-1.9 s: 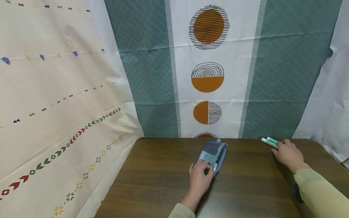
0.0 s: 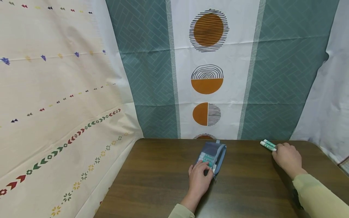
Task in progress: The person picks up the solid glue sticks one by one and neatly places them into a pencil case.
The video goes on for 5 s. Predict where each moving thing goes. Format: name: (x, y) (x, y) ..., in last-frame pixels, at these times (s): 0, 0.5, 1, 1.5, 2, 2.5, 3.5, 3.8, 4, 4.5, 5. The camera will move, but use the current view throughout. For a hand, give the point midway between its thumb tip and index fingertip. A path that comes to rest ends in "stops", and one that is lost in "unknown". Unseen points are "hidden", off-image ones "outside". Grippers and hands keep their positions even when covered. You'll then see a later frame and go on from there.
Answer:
green and white glue stick: (268, 147) (269, 147) (264, 147) (255, 148) (247, 150) (240, 152) (231, 156) (228, 156) (226, 155) (219, 155) (215, 154)
right hand: (277, 152) (276, 151) (271, 151) (261, 153) (253, 154) (246, 156) (236, 159) (233, 159) (231, 158) (224, 157) (221, 158)

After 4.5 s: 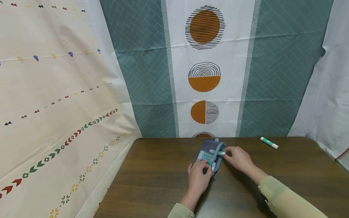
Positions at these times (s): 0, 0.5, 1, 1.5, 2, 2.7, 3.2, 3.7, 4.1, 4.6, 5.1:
green and white glue stick: (218, 153) (214, 152) (212, 153) (210, 153) (209, 152) (209, 153) (209, 153) hidden hidden hidden hidden
right hand: (223, 155) (219, 156) (219, 157) (217, 155) (216, 156) (219, 155) (230, 151) (243, 146) (252, 144) (264, 143) (272, 143)

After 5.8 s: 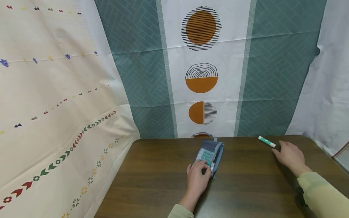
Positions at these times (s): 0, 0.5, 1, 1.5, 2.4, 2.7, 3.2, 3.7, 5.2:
green and white glue stick: (267, 142) (267, 142) (267, 142) (267, 142) (267, 143) (265, 143) (260, 143) (253, 145) (227, 154)
right hand: (277, 146) (278, 150) (277, 150) (277, 149) (276, 149) (274, 150) (268, 148) (261, 151) (233, 159)

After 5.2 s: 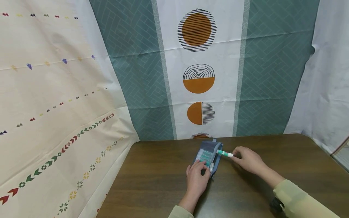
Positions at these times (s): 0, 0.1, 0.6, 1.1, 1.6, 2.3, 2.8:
green and white glue stick: (225, 154) (224, 154) (218, 152) (214, 151) (211, 150) (208, 150) (209, 150)
right hand: (231, 158) (230, 158) (224, 156) (220, 155) (218, 154) (216, 153) (219, 154)

